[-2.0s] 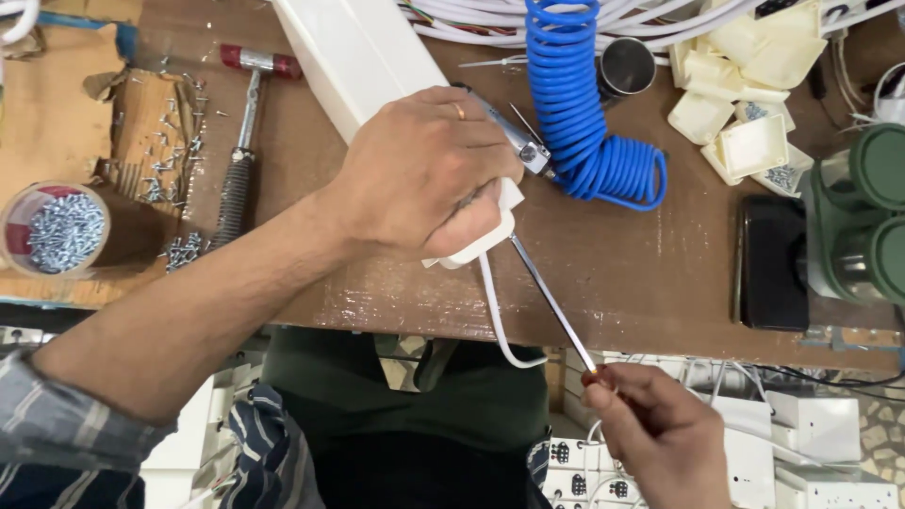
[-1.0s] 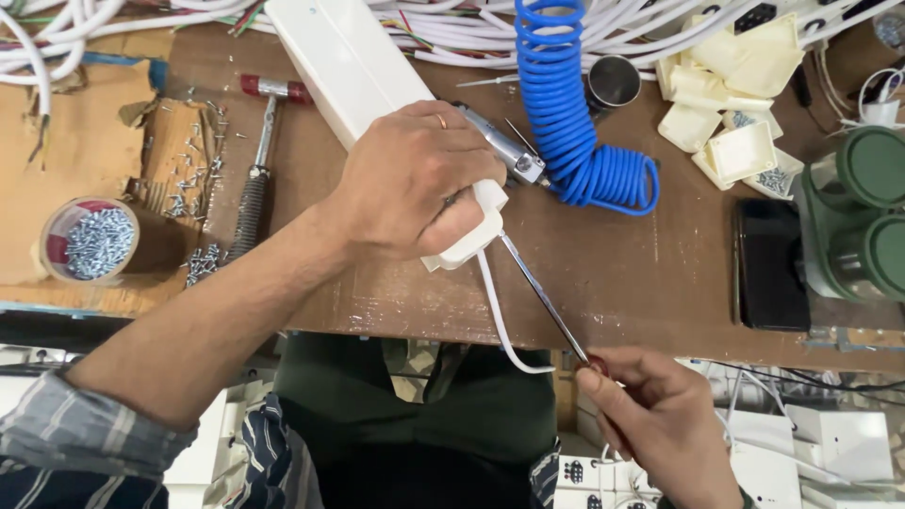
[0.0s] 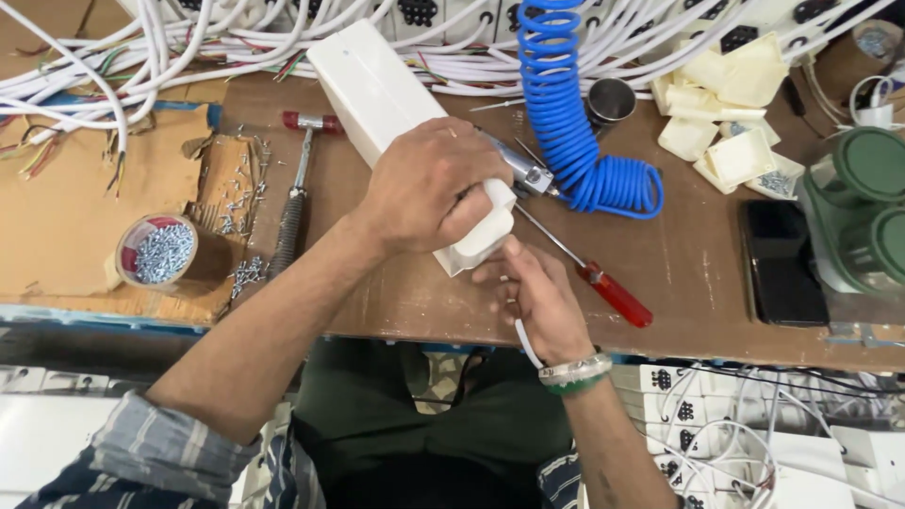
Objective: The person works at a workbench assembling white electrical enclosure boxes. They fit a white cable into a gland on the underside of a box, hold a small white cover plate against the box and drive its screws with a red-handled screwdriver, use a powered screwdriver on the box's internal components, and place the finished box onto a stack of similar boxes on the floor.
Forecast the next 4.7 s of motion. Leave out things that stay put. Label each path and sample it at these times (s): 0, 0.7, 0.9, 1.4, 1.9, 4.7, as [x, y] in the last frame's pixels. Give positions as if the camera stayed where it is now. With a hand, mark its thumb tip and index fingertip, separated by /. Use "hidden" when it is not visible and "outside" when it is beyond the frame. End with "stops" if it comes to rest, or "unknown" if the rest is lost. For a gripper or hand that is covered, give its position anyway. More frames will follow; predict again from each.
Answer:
white enclosure box with cable: [396, 127] [394, 130] [394, 131] [362, 143] [378, 137] outside
left hand: [488, 197]/[496, 177] [484, 201]/[494, 180] [484, 200]/[497, 178] [433, 215]/[453, 188] [396, 254]/[387, 205] outside
right hand: [515, 243]/[486, 257] [489, 234]/[473, 258] [491, 234]/[472, 262] [453, 290]/[465, 292] [410, 233]/[481, 178] outside

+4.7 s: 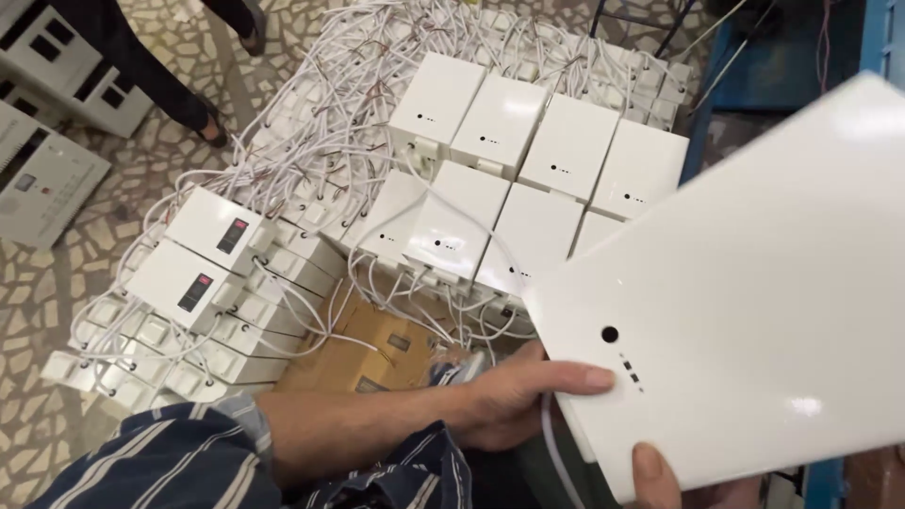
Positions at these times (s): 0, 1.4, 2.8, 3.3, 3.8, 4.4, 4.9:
white enclosure box with cable: [735, 304] [430, 271] hidden [578, 367] [544, 354] [349, 236] [346, 208]
left hand: [604, 376]/[620, 345] [403, 306]/[380, 249] [359, 263]/[353, 258] [354, 225]/[351, 225] unknown
right hand: [631, 436]/[726, 368] [710, 487]/[659, 463] unknown

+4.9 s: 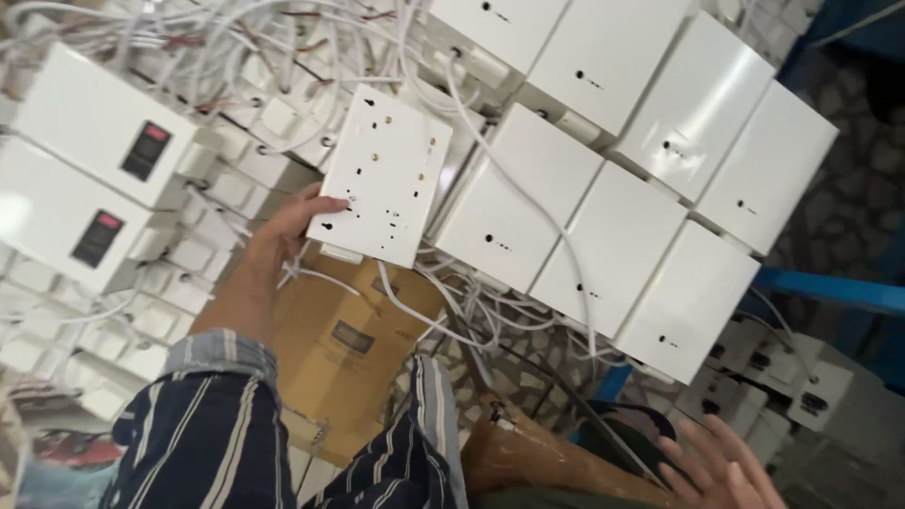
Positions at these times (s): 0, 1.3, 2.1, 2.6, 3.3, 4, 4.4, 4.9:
white enclosure box with cable: [382, 177] [432, 190] [432, 190] [432, 190] hidden hidden hidden hidden
left hand: [346, 202]/[350, 187] [389, 140]/[371, 143] outside [498, 130]/[493, 126] [769, 485]/[764, 467] [624, 449]/[621, 456] [593, 438]/[593, 442] [613, 461]/[606, 465]
right hand: [740, 440]/[716, 422] [766, 473]/[722, 434] [818, 449]/[771, 409] [852, 470]/[804, 424] outside outside outside outside

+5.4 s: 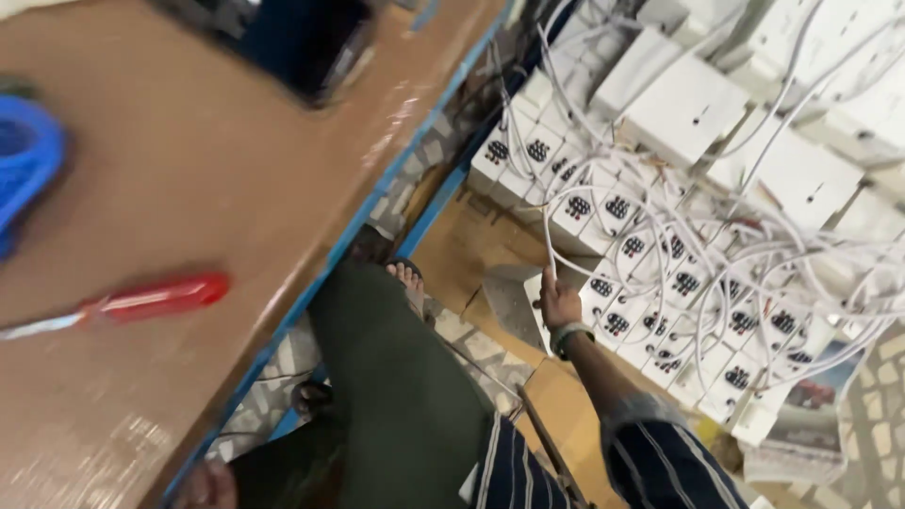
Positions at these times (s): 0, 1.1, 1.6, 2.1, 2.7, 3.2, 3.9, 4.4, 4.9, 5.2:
white enclosure box with cable: [523, 304] hidden hidden outside hidden outside outside outside outside outside

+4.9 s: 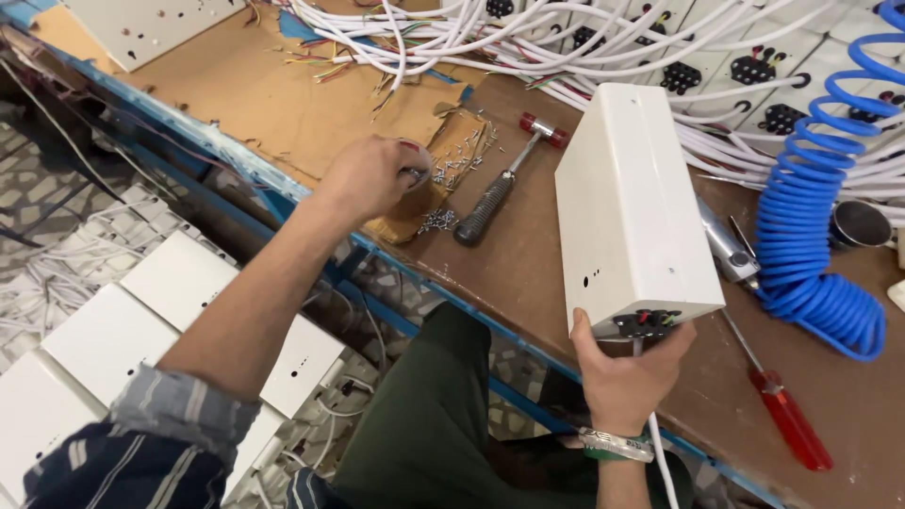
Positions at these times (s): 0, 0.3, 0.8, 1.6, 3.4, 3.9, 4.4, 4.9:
white enclosure box with cable: [633, 209] [624, 211] [612, 205] [627, 199] [625, 208] stops
small white cover plate: hidden hidden hidden hidden hidden [569, 423] [563, 413] [541, 344]
left hand: [410, 173]/[419, 165] [410, 179]/[416, 176] [403, 180]/[413, 177] [388, 147]/[390, 138] [570, 431]/[583, 433] [561, 423]/[579, 433] [543, 399]/[546, 432] [517, 340]/[548, 374]

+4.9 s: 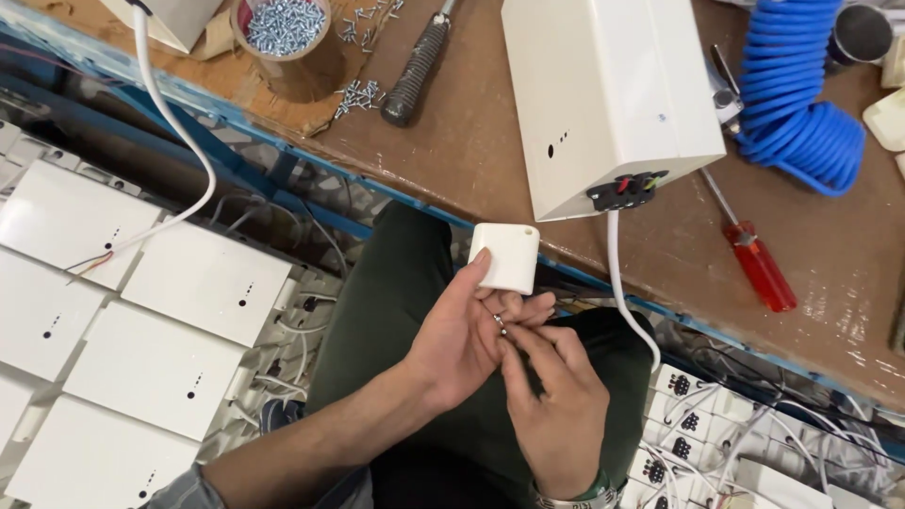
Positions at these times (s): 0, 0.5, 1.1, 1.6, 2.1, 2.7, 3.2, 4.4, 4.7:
small white cover plate: [505, 257] [511, 259] [517, 270] [536, 318] [531, 310] [521, 278] [527, 285] [547, 298] [545, 298]
left hand: [477, 255]/[515, 290] [488, 262]/[527, 292] [499, 275]/[525, 296] [531, 334]/[518, 357] [520, 315]/[516, 340] [509, 285]/[520, 328] [514, 294]/[531, 330] [542, 341]/[548, 341] [542, 338]/[553, 338]
right hand: [505, 346]/[514, 322] [502, 342]/[517, 334] [535, 351]/[545, 347] [588, 326]/[582, 330] [570, 338]/[592, 303] [509, 353]/[515, 331] [503, 355]/[516, 330] [533, 331]/[543, 322] [546, 320]/[559, 310]

